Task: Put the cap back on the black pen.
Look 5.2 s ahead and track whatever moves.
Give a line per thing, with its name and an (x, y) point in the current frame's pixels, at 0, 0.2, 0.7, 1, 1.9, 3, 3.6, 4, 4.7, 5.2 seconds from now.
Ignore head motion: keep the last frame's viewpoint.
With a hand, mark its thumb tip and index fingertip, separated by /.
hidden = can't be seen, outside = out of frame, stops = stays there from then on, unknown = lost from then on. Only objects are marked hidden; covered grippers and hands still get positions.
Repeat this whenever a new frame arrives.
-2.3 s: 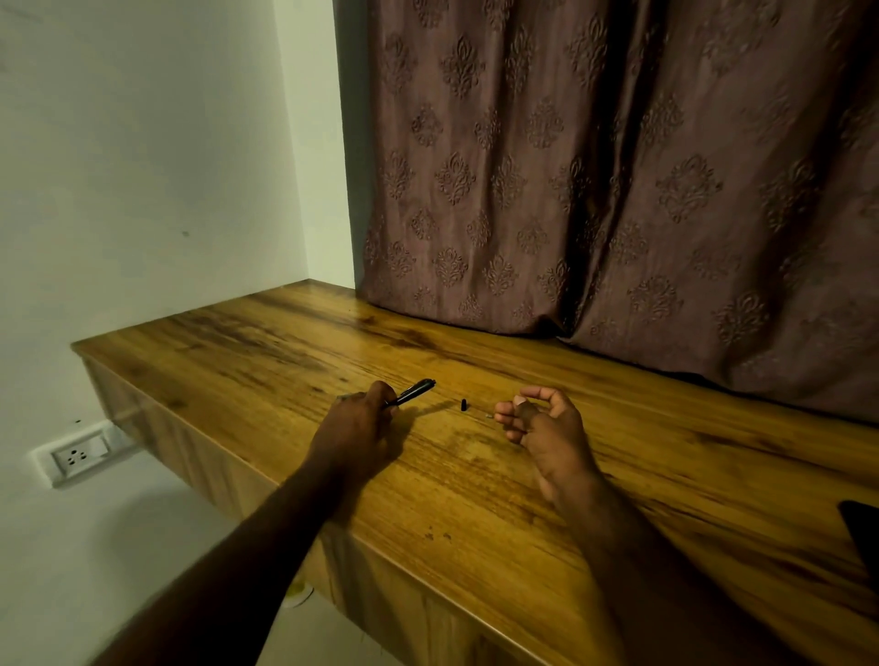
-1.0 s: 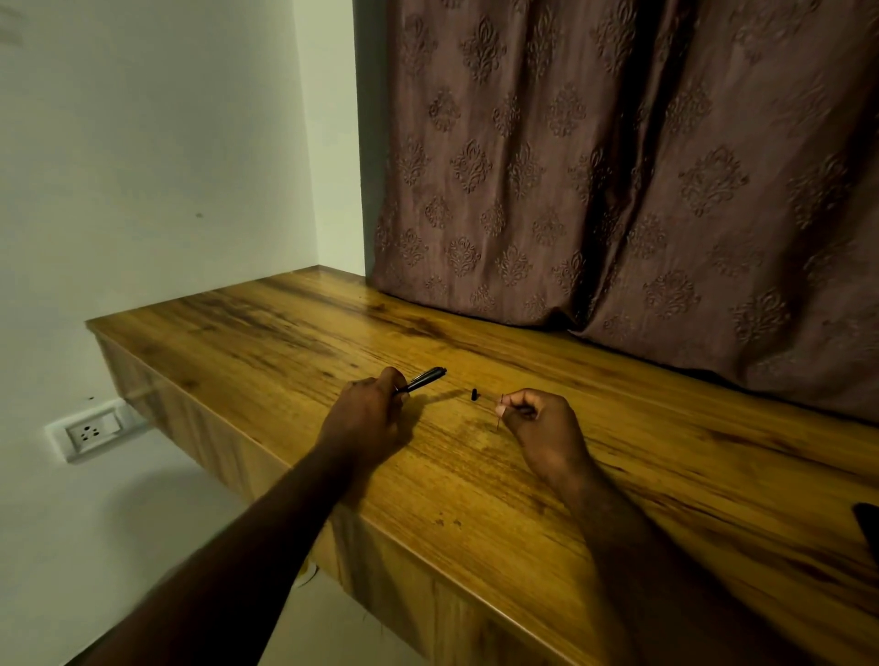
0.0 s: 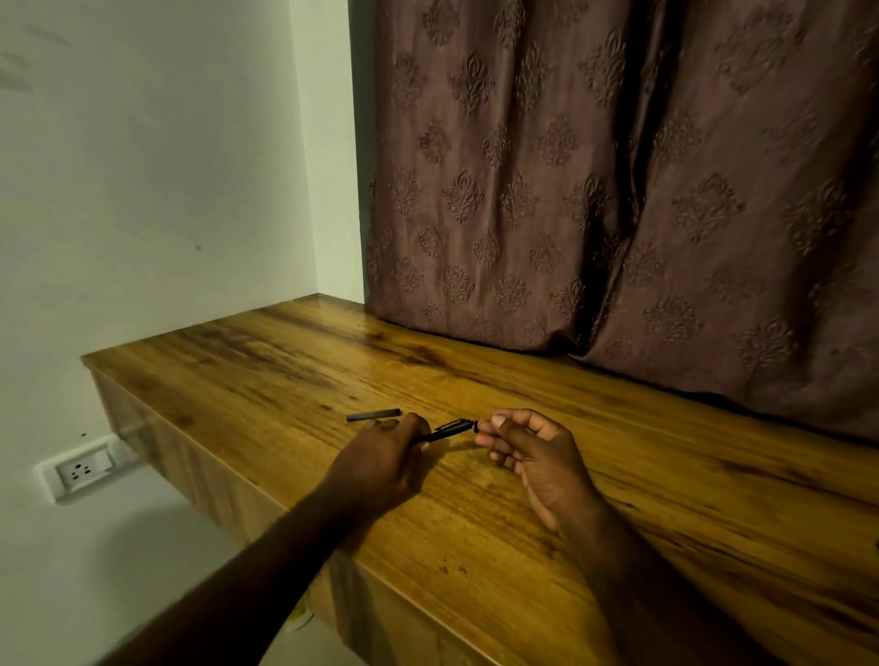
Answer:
black pen: (439, 434) (438, 435) (439, 434) (439, 433) (441, 437) (435, 434) (421, 421) (418, 422) (426, 431) (429, 431)
left hand: (439, 442)/(427, 441) (439, 443)/(429, 440) (438, 441)/(429, 440) (436, 441)/(428, 442) (438, 444)/(430, 443) (437, 441)/(429, 438) (423, 429)/(412, 431) (423, 428)/(410, 431) (431, 435)/(425, 435) (432, 434)/(427, 437)
right hand: (496, 419)/(489, 413) (495, 420)/(488, 414) (491, 423)/(486, 417) (492, 420)/(485, 415) (482, 436)/(478, 418) (493, 432)/(477, 412) (551, 408)/(538, 415) (500, 435)/(498, 434) (479, 419)/(473, 406) (472, 424)/(465, 419)

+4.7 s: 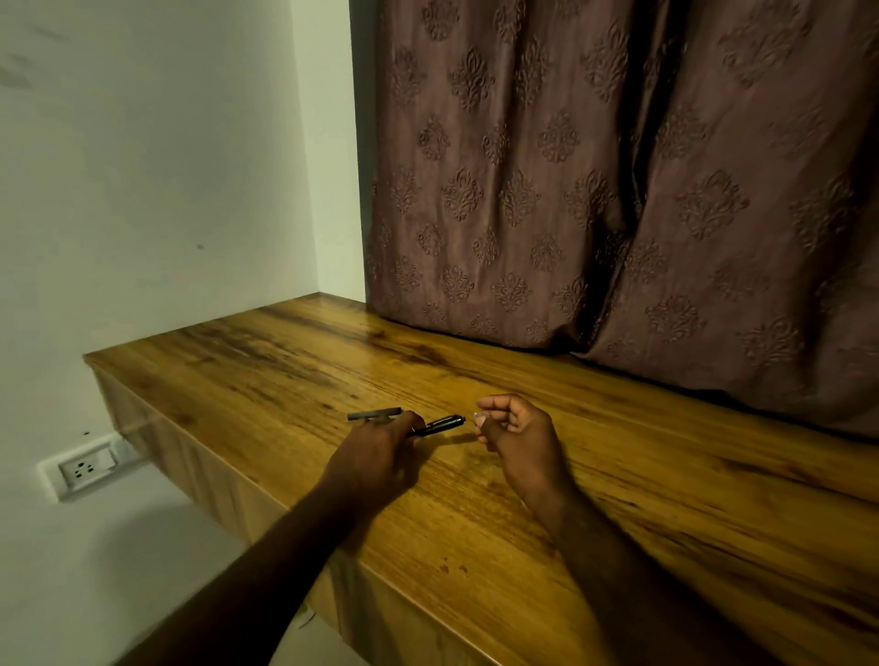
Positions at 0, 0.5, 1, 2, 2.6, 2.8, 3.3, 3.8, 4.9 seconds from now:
right hand: (480, 418)/(475, 405) (473, 423)/(466, 417) (472, 423)/(464, 423) (471, 418)/(466, 426) (517, 397)/(510, 424) (491, 422)/(490, 405) (489, 415)/(484, 411) (473, 427)/(469, 421) (450, 411)/(449, 421)

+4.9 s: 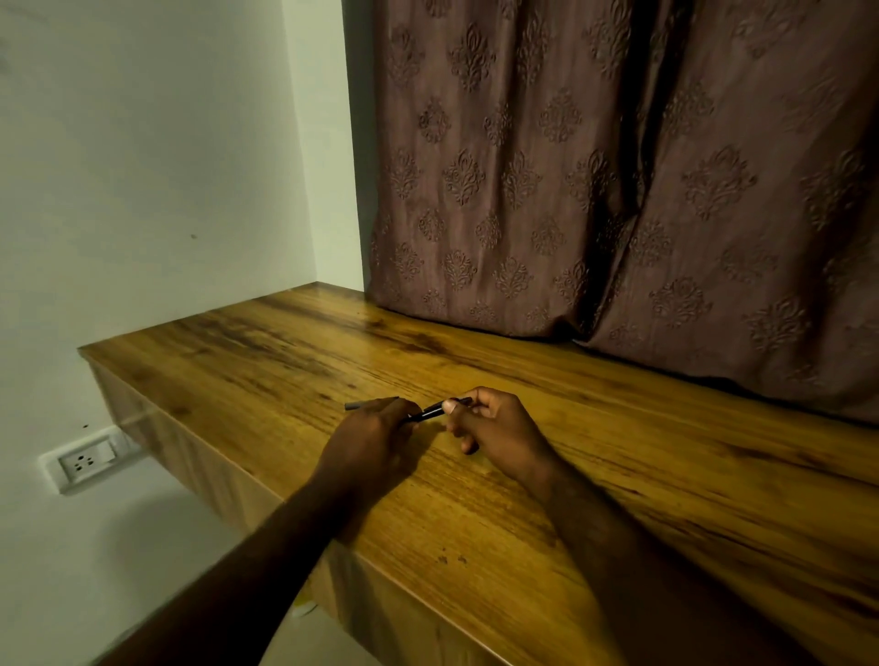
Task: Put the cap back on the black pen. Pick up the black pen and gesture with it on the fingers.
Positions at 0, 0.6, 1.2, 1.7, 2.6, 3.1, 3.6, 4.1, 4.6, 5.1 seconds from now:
black pen: (427, 413) (444, 403) (496, 370) (497, 381) stops
small black pen cap: (467, 401) (492, 376) hidden hidden hidden hidden hidden hidden hidden hidden
left hand: (430, 424)/(422, 420) (420, 425)/(425, 436) (439, 443)/(439, 443) (433, 445)/(453, 447) (427, 447)/(455, 443) (424, 450)/(452, 444) stops
right hand: (448, 401)/(447, 411) (476, 377)/(469, 388) (543, 314)/(500, 350) (525, 320)/(504, 364) (531, 317)/(507, 359) (528, 317)/(506, 360) (528, 316)/(505, 359) (526, 313)/(505, 357) (529, 312)/(503, 358) (522, 314)/(502, 360)

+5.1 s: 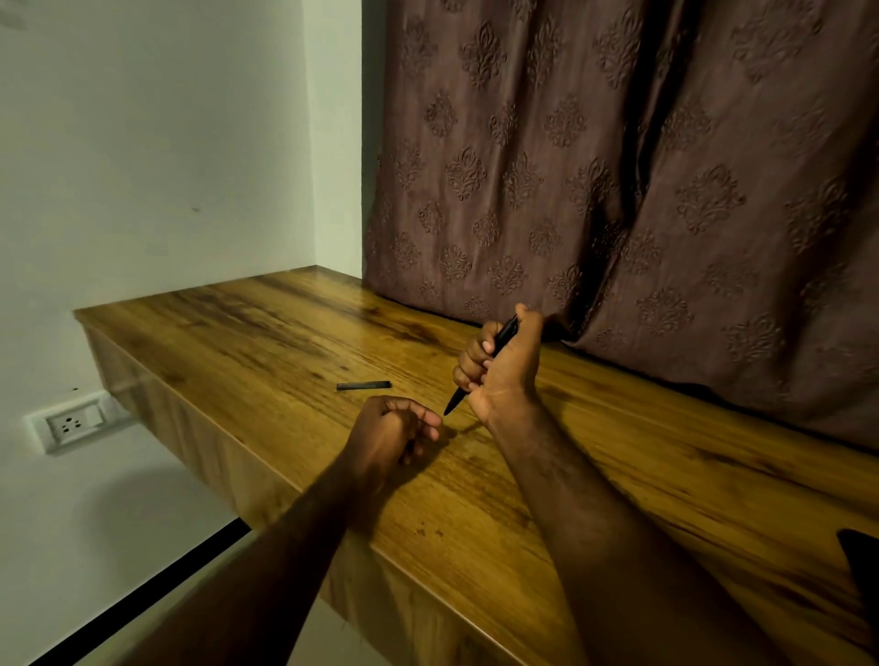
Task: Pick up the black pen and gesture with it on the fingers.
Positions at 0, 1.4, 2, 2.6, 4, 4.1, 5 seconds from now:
black pen: (482, 365) (466, 343) (459, 349) (455, 357) (460, 350) stops
small black pen cap: hidden (495, 297) (485, 300) (481, 309) (487, 303) (484, 303) (479, 298)
left hand: (408, 432)/(437, 426) (403, 425)/(430, 416) (404, 419)/(431, 415) stops
right hand: (514, 308)/(492, 349) (463, 330)/(496, 285) (455, 336)/(484, 285) (449, 346)/(483, 293) (455, 339)/(483, 286) (455, 339)/(478, 286) (455, 333)/(473, 284)

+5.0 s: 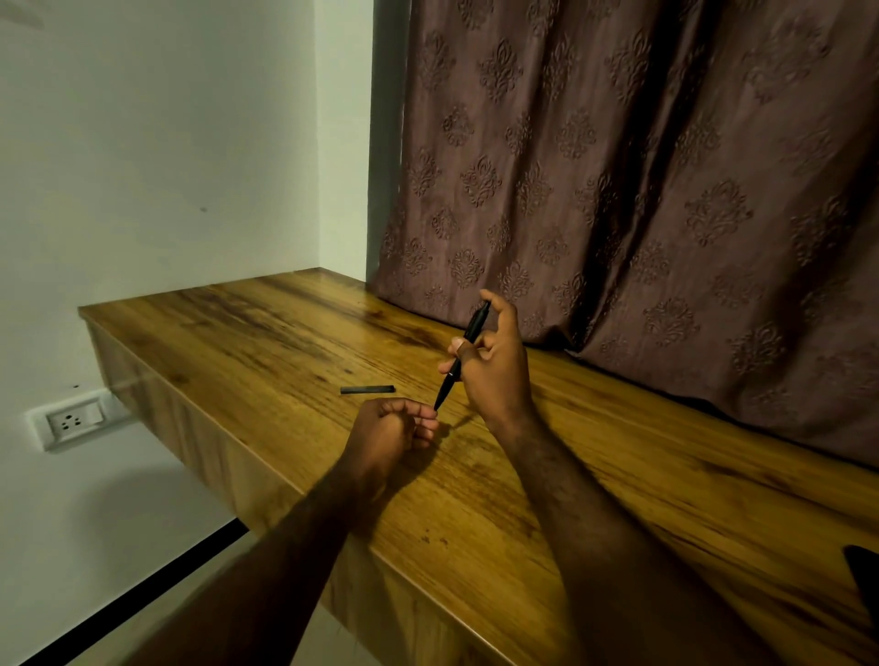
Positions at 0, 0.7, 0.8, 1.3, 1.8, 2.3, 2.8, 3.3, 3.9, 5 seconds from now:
black pen: (461, 356) (461, 354) (461, 353) (461, 356) (466, 354) (465, 353) (467, 354) (477, 352) (470, 365) (482, 361)
small black pen cap: (486, 305) (486, 304) (489, 304) (486, 304) (494, 303) (493, 301) (496, 305) (516, 311) (503, 323) (523, 324)
right hand: (462, 339)/(481, 291) (461, 339)/(480, 286) (465, 339)/(487, 285) (456, 332)/(483, 286) (467, 330)/(488, 285) (467, 327)/(484, 285) (469, 328)/(487, 287) (484, 328)/(510, 293) (474, 342)/(496, 307) (491, 339)/(514, 308)

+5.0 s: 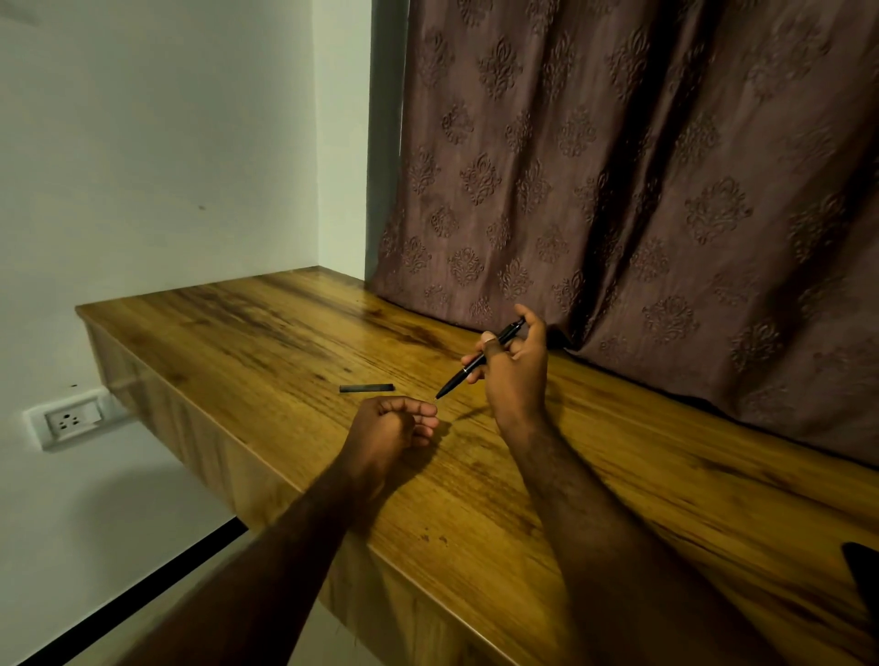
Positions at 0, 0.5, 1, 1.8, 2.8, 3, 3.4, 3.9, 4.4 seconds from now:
black pen: (481, 358) (483, 359) (479, 360) (468, 365) (459, 367) (457, 369) (462, 371) (472, 373) (460, 381)
small black pen cap: (522, 321) (523, 320) (518, 319) (504, 324) (497, 340) (498, 340) (507, 349) (523, 353) (508, 366)
left hand: (414, 423)/(436, 413) (412, 423)/(434, 414) (413, 424)/(436, 416) (407, 423)/(430, 416) (405, 406)/(421, 401) (400, 404)/(418, 398) (397, 400)/(415, 396) (404, 406)/(421, 399) (406, 395)/(408, 391)
right hand: (490, 337)/(513, 305) (496, 335)/(514, 305) (490, 335)/(509, 304) (475, 342)/(495, 305) (466, 352)/(492, 318) (467, 353)/(494, 319) (466, 358)/(504, 330) (475, 361)/(524, 337) (463, 371)/(500, 348)

